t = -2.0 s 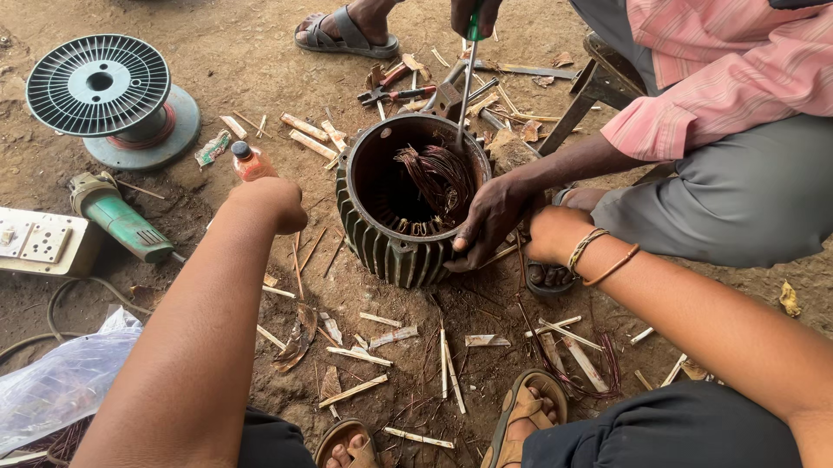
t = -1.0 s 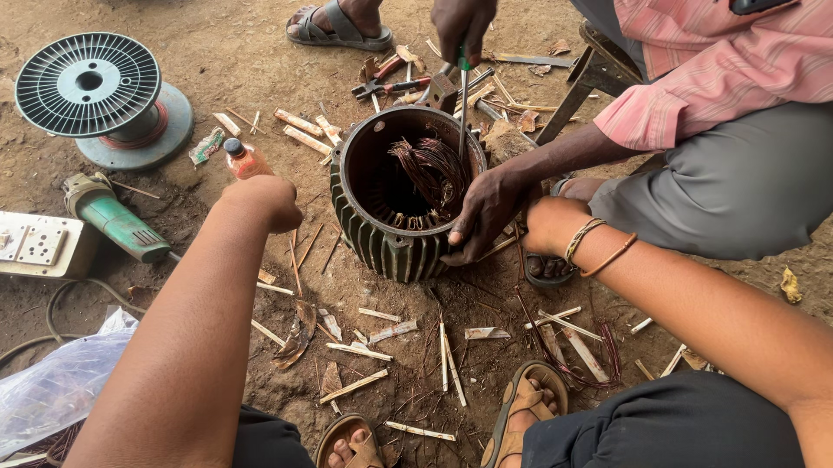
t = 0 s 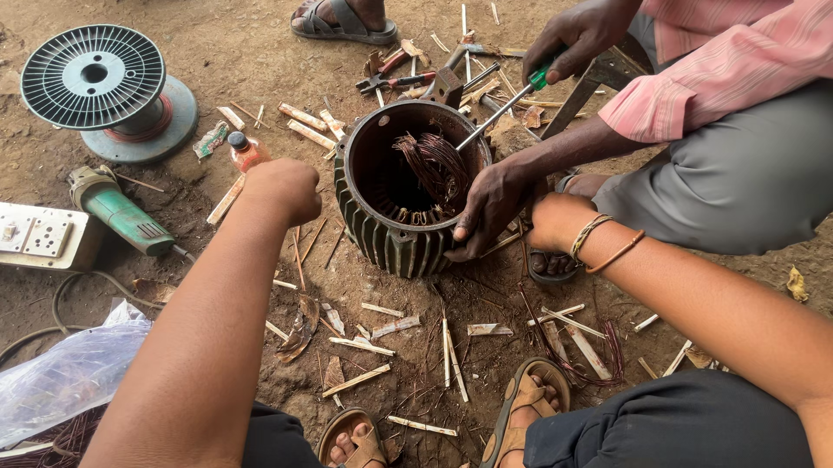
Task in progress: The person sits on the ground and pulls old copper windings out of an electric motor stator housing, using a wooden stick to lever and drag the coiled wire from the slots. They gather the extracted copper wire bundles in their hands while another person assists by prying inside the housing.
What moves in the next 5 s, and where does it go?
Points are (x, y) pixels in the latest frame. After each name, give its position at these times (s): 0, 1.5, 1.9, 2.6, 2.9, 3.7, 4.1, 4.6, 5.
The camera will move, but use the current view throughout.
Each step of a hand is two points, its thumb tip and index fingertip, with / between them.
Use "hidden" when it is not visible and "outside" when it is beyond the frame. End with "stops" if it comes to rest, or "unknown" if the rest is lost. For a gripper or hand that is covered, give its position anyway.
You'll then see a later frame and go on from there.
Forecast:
green ribbed motor stator housing: (411, 189) (411, 189) (411, 189) (411, 189) (411, 189) (414, 119) (421, 123) (444, 159) (455, 187)
bundle of old copper windings: (433, 165) (433, 165) (433, 165) (433, 165) (433, 165) (433, 165) (416, 110) (448, 164) (458, 223)
left hand: (307, 202)/(303, 199) (306, 205)/(304, 205) (300, 220)/(294, 214) (299, 170)/(286, 171) (290, 152)/(275, 162) (349, 52)/(338, 81) (350, 74)/(337, 82) (385, 117)/(370, 122) (389, 139)/(356, 149)
right hand: (537, 237)/(548, 227) (524, 233)/(544, 189) (517, 220)/(523, 200) (417, 292)/(416, 279) (463, 208)/(467, 203) (492, 113)/(504, 125) (496, 150)/(507, 156) (536, 212)/(533, 209) (553, 217)/(554, 218)

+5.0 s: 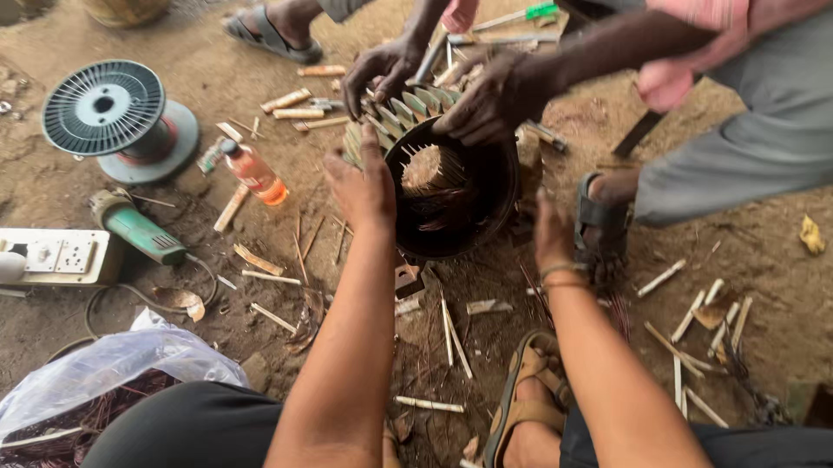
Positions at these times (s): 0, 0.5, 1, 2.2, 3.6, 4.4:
green ribbed motor stator housing: (436, 169) (433, 190) (439, 212) (431, 204) stops
bundle of old copper windings: (440, 202) hidden hidden hidden (461, 255) (461, 255)
left hand: (365, 128)/(338, 143) (410, 222)/(375, 215) (426, 258)/(372, 243) (371, 255)/(380, 259) (465, 295)/(448, 267) (468, 253)/(450, 261)
right hand: (542, 191)/(546, 194) (499, 242)/(482, 227) (491, 259)/(488, 268) (516, 215)/(531, 215) (636, 120)/(637, 134) (609, 134)/(616, 138)

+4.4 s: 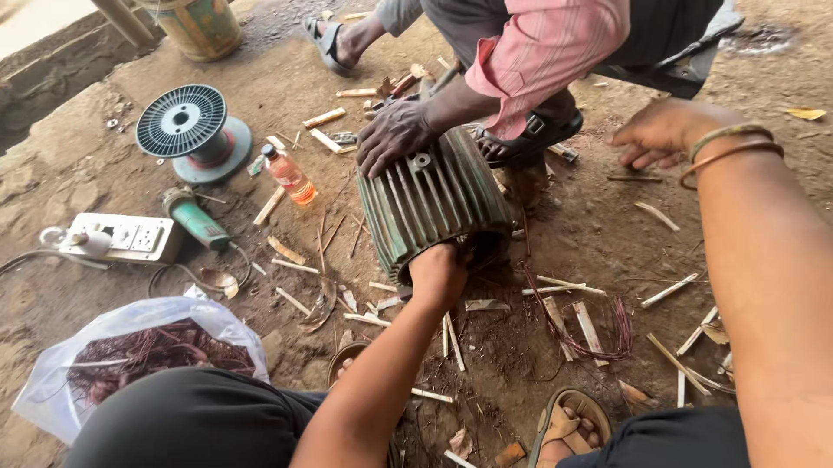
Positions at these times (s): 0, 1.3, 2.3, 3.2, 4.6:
left hand: (471, 254)/(454, 262) (463, 302)/(466, 274) (470, 283)/(463, 268) (468, 288)/(461, 260) (421, 300)/(418, 296)
right hand: (607, 143)/(618, 149) (627, 157)/(635, 172) (621, 149)/(628, 166) (683, 149)/(687, 166) (581, 159)/(599, 164)

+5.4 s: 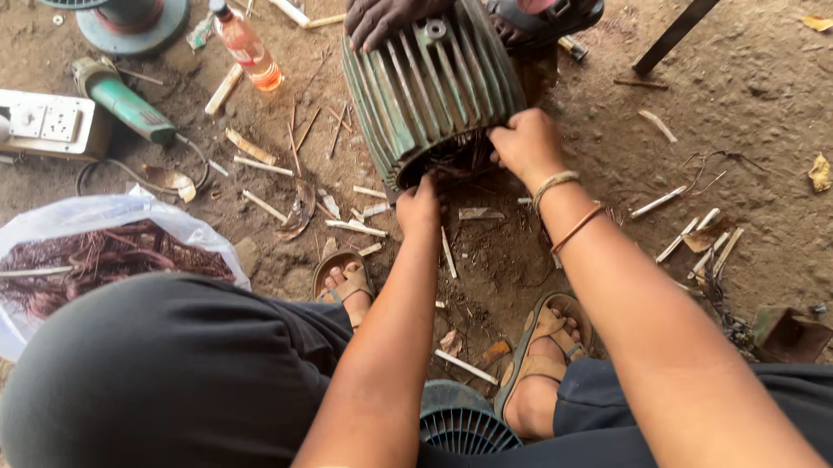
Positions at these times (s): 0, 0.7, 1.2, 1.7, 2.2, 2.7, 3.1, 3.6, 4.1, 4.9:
left hand: (431, 167)/(438, 184) (444, 167)/(444, 179) (448, 169)/(446, 174) (453, 171)/(447, 172) (465, 169)/(462, 180) (470, 171)/(461, 181) (462, 158)/(457, 162) (456, 158)/(450, 164) (449, 165)/(437, 177) (448, 167)/(437, 178)
right hand: (494, 131)/(498, 147) (499, 143)/(500, 149) (452, 149)/(473, 143) (455, 150)/(478, 143) (458, 139)/(477, 125) (477, 161)/(491, 145) (490, 151)/(500, 161) (567, 95)/(576, 101) (483, 79)/(521, 71) (480, 84)/(521, 76)

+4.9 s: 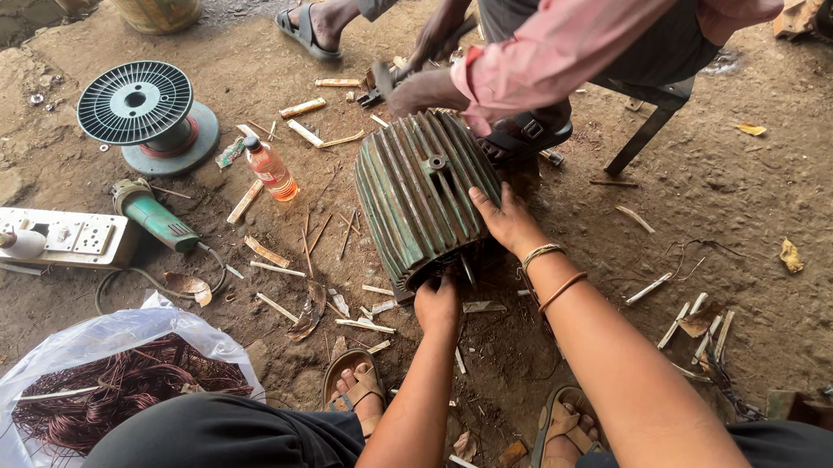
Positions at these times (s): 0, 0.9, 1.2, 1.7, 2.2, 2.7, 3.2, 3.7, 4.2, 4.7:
left hand: (451, 264)/(440, 274) (455, 248)/(448, 260) (449, 253)/(440, 265) (444, 282)/(435, 287) (439, 301)/(438, 306) (435, 306)/(438, 314) (438, 303)/(440, 309) (431, 308)/(434, 313) stops
right hand: (475, 194)/(509, 182) (477, 183)/(504, 177) (473, 186)/(477, 169) (477, 187)/(512, 177) (474, 185)/(511, 173) (472, 187)/(508, 173) stops

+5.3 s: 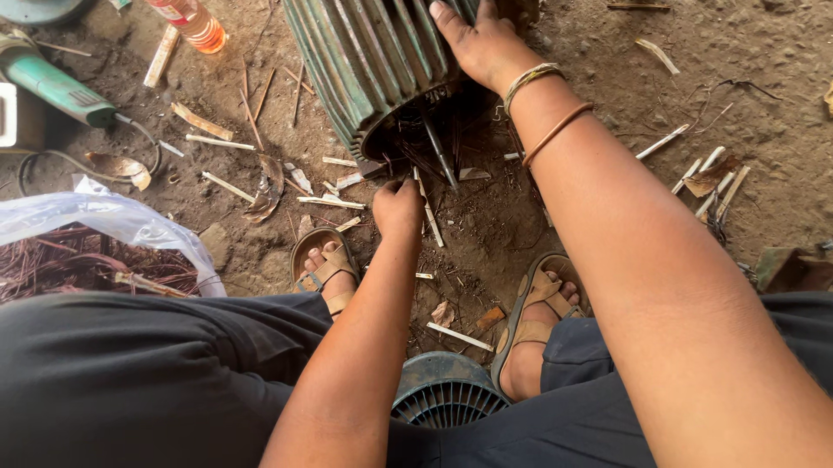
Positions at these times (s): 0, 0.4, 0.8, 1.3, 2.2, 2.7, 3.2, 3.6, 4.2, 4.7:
bundle of old copper windings: (404, 151) (402, 151) (402, 150) (403, 150) (409, 152) (414, 156) (426, 168) (436, 177) (449, 192) (453, 194)
left hand: (410, 182)/(411, 184) (413, 188)/(415, 193) (416, 187)/(414, 187) (415, 188)/(412, 188) (373, 158)/(391, 171) (411, 169)/(409, 174) (401, 157)/(398, 170) (416, 151)/(406, 173) (417, 159)/(405, 175) (419, 164)/(410, 177)
right hand: (439, 15)/outside (437, 16)/outside (434, 15)/outside (435, 16)/outside (442, 17)/outside (449, 25)/outside (453, 27)/(495, 2) (534, 78)/(539, 89) (455, 141)/(469, 146) (460, 139)/(475, 140)

